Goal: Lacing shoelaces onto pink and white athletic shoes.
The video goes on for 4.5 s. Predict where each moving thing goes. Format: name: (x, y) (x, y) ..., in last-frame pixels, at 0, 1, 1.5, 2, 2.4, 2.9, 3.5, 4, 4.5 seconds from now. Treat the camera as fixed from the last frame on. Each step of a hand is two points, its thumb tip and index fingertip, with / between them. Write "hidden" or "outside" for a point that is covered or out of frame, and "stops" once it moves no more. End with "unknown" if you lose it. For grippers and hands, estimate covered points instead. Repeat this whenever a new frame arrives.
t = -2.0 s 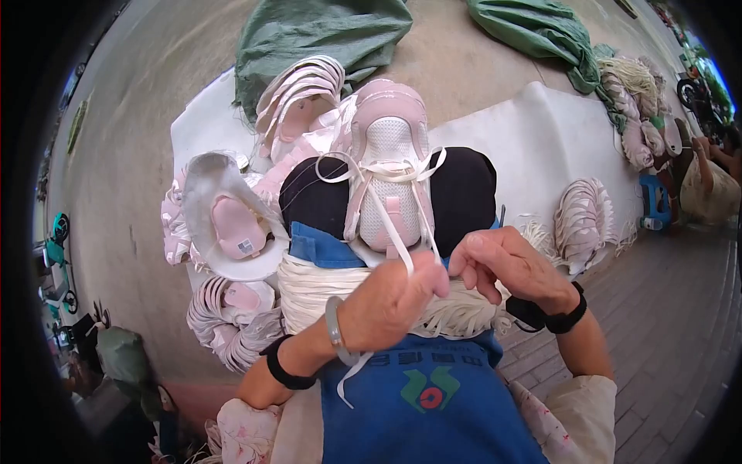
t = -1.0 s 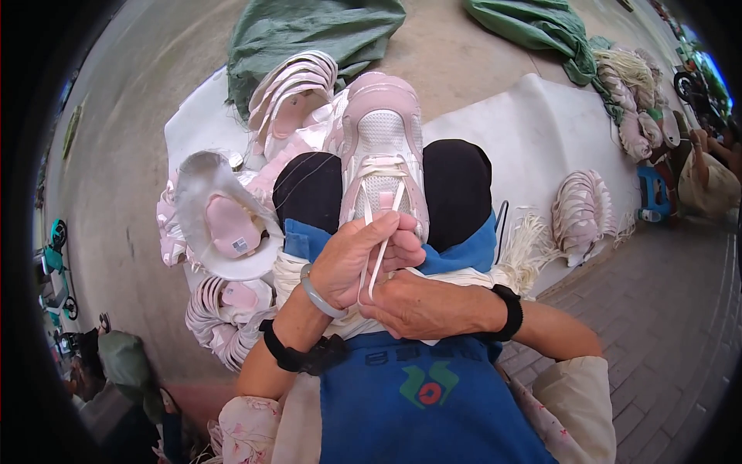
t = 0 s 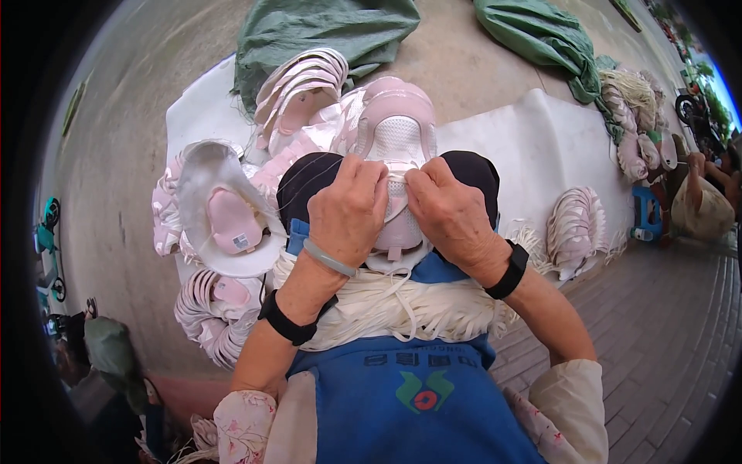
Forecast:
white flat shoelace: (397, 176) (391, 190) stops
left hand: (385, 183)/(380, 175) (366, 236)/(360, 233) (397, 265)/(389, 270) (412, 303)/(404, 301) (429, 305)/(419, 304) (392, 295)/(382, 307) (113, 279)/(114, 282) (138, 251)/(145, 221) (349, 218)/(345, 222)
right hand: (417, 193)/(421, 190) (416, 230)/(423, 183) (446, 221)/(451, 191) (419, 251)/(416, 241) (435, 248)/(424, 251) (413, 220)/(394, 231) (482, 202)/(481, 226) (512, 174)/(510, 172) (443, 270)/(446, 257)

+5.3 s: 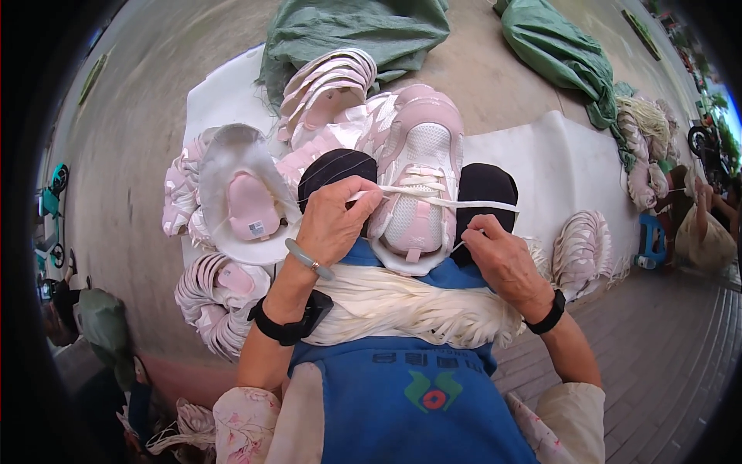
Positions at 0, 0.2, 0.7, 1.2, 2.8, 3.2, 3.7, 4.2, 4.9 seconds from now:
left hand: (379, 190)/(375, 190) (382, 186)/(383, 192) (383, 189)/(384, 194) (376, 196)/(372, 184) (418, 247)/(431, 236) (406, 234)/(417, 215) (402, 237)/(413, 222) (397, 234)/(408, 221) (419, 248)/(423, 242)
right hand: (474, 248)/(470, 239) (471, 234)/(472, 228) (460, 211)/(462, 209) (461, 206)/(466, 211) (450, 229)/(448, 207) (442, 219)/(448, 204) (440, 232)/(446, 228) (414, 314)/(422, 302) (462, 244)/(455, 230)

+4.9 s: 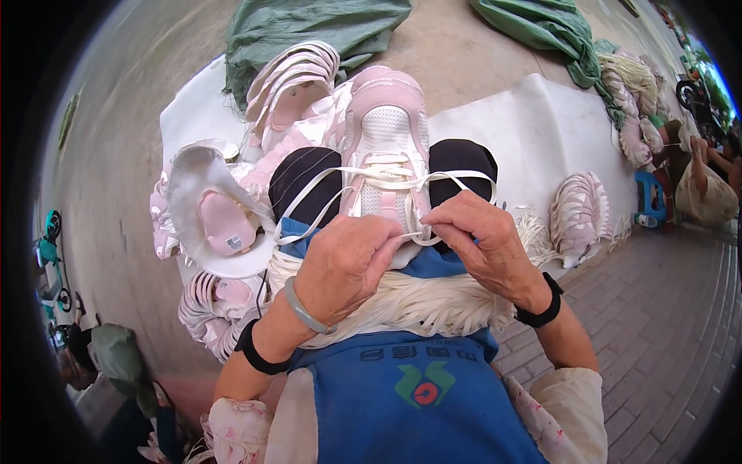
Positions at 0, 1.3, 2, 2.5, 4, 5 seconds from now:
left hand: (391, 243)/(393, 236) (375, 209)/(375, 200) (374, 202)/(374, 196) (398, 226)/(415, 204) (373, 198)/(367, 191) (372, 203)/(373, 194)
right hand: (439, 231)/(429, 218) (408, 206)/(412, 200) (413, 208)/(416, 205) (445, 218)/(437, 209) (417, 212)/(417, 204) (407, 205)/(407, 202)

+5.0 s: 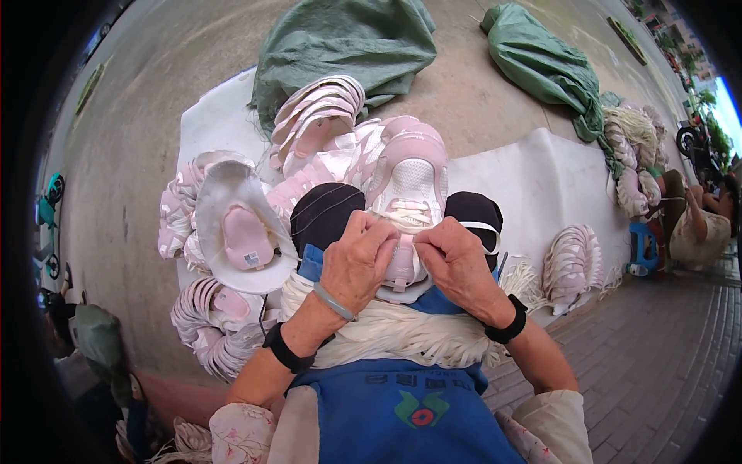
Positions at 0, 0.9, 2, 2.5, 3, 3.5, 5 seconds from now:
white flat shoelace: (408, 217) (407, 216) (405, 216) (406, 215) (411, 222) (420, 230) (406, 220)
left hand: (389, 243)/(391, 235) (390, 243)/(390, 236) (388, 243)/(390, 231) (387, 241)/(386, 233) (331, 237)/(331, 265) (97, 239)/(97, 248) (393, 234)/(371, 229)
right hand: (420, 248)/(420, 245) (420, 242)/(423, 238) (418, 246)/(419, 239) (428, 251)/(425, 233) (370, 314)/(362, 298) (509, 291)/(506, 315) (433, 244)/(430, 246)

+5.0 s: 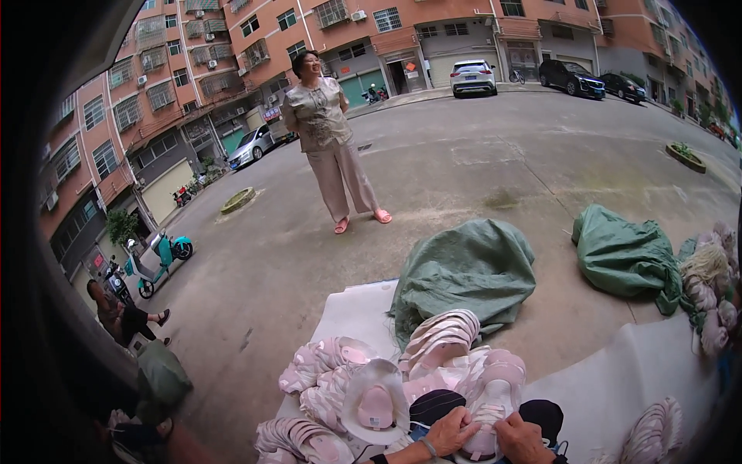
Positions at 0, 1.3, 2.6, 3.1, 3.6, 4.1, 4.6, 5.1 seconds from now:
left hand: (480, 425)/(465, 421) (465, 427)/(460, 421) (474, 428)/(473, 423) (471, 429)/(472, 425) (474, 434)/(472, 427) (461, 439)/(455, 432) (463, 423)/(462, 419) (467, 428)/(474, 422)
right hand: (503, 430)/(501, 431) (504, 445)/(511, 441) (495, 432)/(499, 431) (498, 433)/(501, 426) (496, 431)/(499, 427) (498, 435)/(509, 425) stops

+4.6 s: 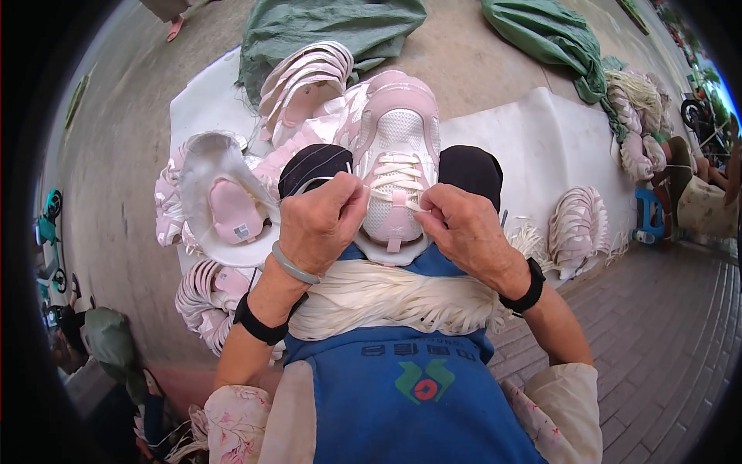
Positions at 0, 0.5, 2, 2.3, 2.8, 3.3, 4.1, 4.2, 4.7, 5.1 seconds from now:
white flat shoelace: (397, 182) (397, 181) (388, 182) (382, 190) (381, 188) (389, 190) (389, 175) (385, 174) (399, 177) (409, 177)
left hand: (361, 198)/(355, 192) (369, 204)/(376, 192) (203, 162)/(212, 138) (84, 215)/(81, 195) (90, 207)/(86, 186) (123, 182)/(125, 166) (369, 199)/(371, 188) (367, 199)/(368, 189) (399, 202)/(400, 189) (404, 189)/(406, 186)
right hand: (422, 216)/(432, 208) (420, 217)/(430, 215) (420, 210)/(426, 200) (416, 213)/(419, 200) (413, 196)/(419, 189) (424, 197)/(434, 192) (412, 209)/(414, 200) (414, 199)/(416, 194) (420, 203)/(423, 203) (423, 190)/(416, 185)

